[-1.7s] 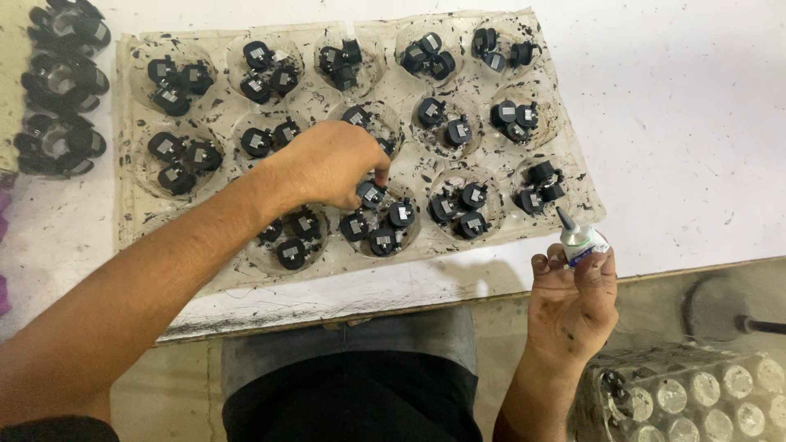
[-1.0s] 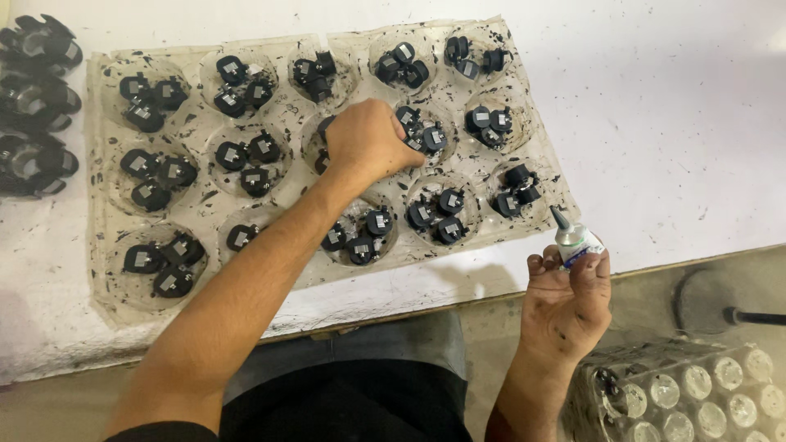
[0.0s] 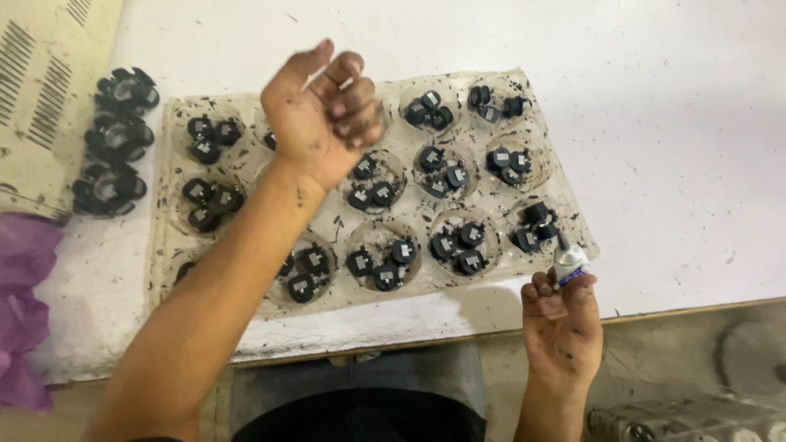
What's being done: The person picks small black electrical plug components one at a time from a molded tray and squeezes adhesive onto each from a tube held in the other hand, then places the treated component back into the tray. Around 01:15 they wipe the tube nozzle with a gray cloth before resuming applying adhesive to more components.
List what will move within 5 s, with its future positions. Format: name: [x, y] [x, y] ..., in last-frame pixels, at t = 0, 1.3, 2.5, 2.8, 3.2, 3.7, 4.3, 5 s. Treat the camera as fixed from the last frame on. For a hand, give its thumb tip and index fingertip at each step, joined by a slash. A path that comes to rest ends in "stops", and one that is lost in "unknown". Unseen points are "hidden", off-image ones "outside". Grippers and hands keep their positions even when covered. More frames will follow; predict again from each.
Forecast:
adhesive tube: [570, 263] [505, 268] [408, 283] [411, 283] [408, 286] [413, 283] [410, 280] [495, 280]
black plug component: hidden [368, 132] [345, 251] [342, 250] [339, 250] [359, 270] [348, 268] [368, 111]
left hand: [333, 47]/[349, 78] [367, 159]/[354, 126] [350, 274]/[347, 226] [352, 273]/[345, 225] [362, 272]/[348, 225] [358, 281]/[370, 249] [342, 276]/[365, 252] [379, 125]/[367, 106]
right hand: [586, 286]/[577, 275] [504, 283]/[531, 266] [416, 282]/[431, 280] [413, 284]/[434, 282] [412, 286]/[431, 287] [414, 287]/[437, 284] [412, 281]/[432, 277] [493, 293]/[527, 285]

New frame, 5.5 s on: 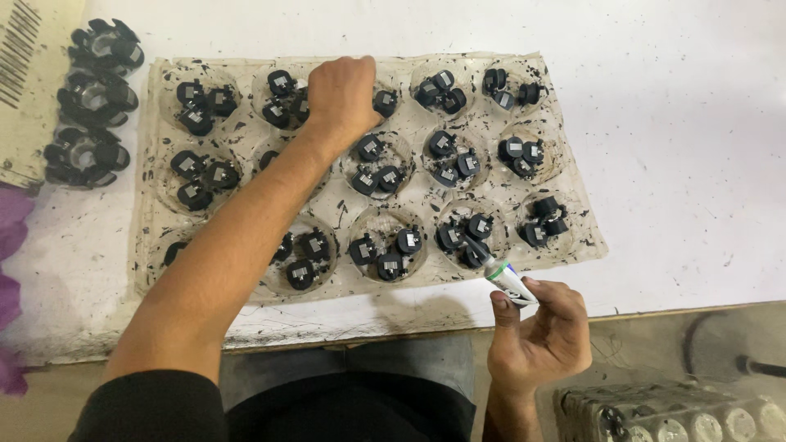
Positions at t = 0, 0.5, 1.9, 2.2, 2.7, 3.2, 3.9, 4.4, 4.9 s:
adhesive tube: [506, 279] [526, 278] [420, 246] [420, 246] [416, 252] [432, 259] [429, 256] [500, 255] [490, 264]
black plug component: hidden [378, 88] [351, 206] [353, 207] [353, 213] [375, 238] [370, 239] [353, 110] [358, 110]
left hand: [374, 116]/[363, 86] [376, 109]/[364, 85] [364, 228]/[363, 180] [366, 230]/[365, 181] [366, 234]/[361, 187] [378, 250]/[378, 214] [364, 247]/[377, 217] [366, 130]/[353, 100] [383, 118]/[343, 112]
right hand: [501, 292]/[535, 283] [537, 296]/[549, 275] [421, 248]/[441, 247] [429, 247]/[443, 246] [425, 256]/[443, 256] [429, 265]/[459, 261] [427, 263]/[456, 260] [496, 270]/[533, 262] [488, 279]/[524, 272]

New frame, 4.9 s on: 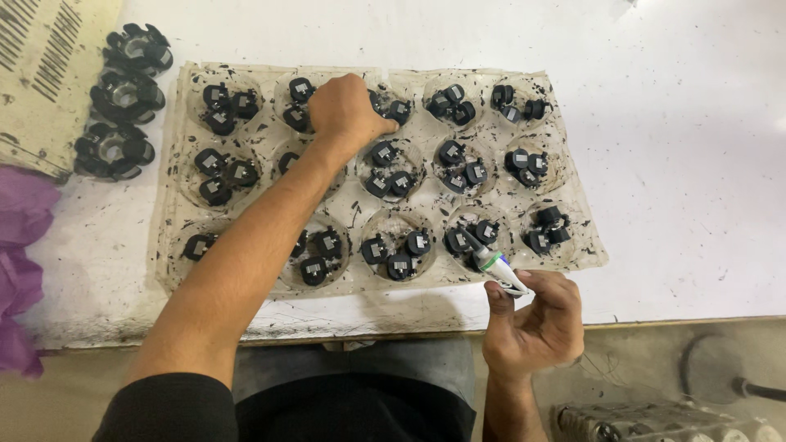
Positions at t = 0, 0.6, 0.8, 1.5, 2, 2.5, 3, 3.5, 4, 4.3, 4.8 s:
adhesive tube: [497, 268] [497, 272] [491, 276] [469, 239] [432, 245] [427, 260] [424, 259] [426, 263] [444, 258] [432, 257] [433, 256]
black plug component: [367, 98] [367, 98] [378, 100] [337, 145] [347, 198] [345, 219] [347, 223] [344, 222] [370, 233] stops
left hand: [395, 129]/[357, 121] [358, 101]/[377, 84] [359, 111]/[379, 96] [358, 166]/[354, 125] [374, 220]/[367, 174] [376, 238]/[371, 190] [379, 247]/[375, 195] [379, 247]/[373, 196] [386, 247]/[390, 213] [386, 252]/[395, 224] [375, 245]/[390, 223]
right hand: [495, 282]/[530, 276] [494, 286]/[524, 276] [489, 289]/[518, 280] [491, 258]/[475, 245] [429, 257]/[459, 247] [429, 266]/[450, 265] [425, 260]/[446, 260] [431, 262]/[449, 262] [439, 265]/[473, 259] [430, 260]/[458, 259] [432, 259]/[458, 258]

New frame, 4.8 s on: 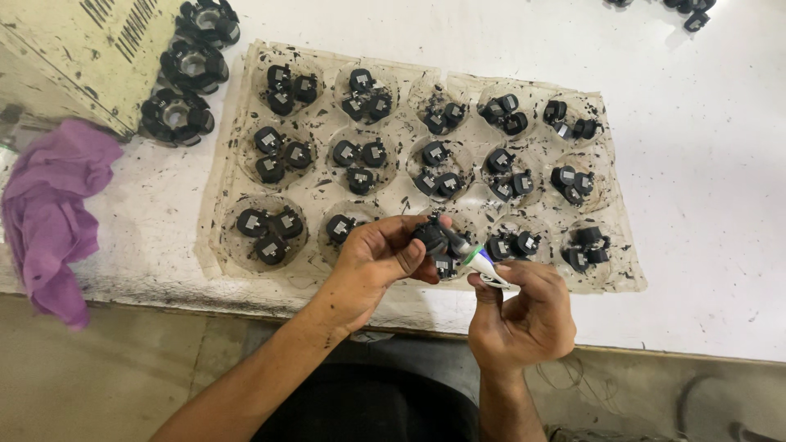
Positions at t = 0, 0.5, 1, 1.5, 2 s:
adhesive tube: [481, 263] [505, 264] [502, 280] [512, 285] [619, 281]
black plug component: [430, 238] [420, 183] [430, 88] [422, 100] hidden
left hand: [423, 244]/[438, 225] [421, 206]/[421, 170] [423, 101]/[433, 78] [399, 92]/[405, 89] [467, 108]/[465, 70]
right hand: [479, 266]/[508, 268] [499, 274]/[536, 272] [497, 290]/[529, 290] [509, 296]/[539, 293] [618, 287]/[641, 290]

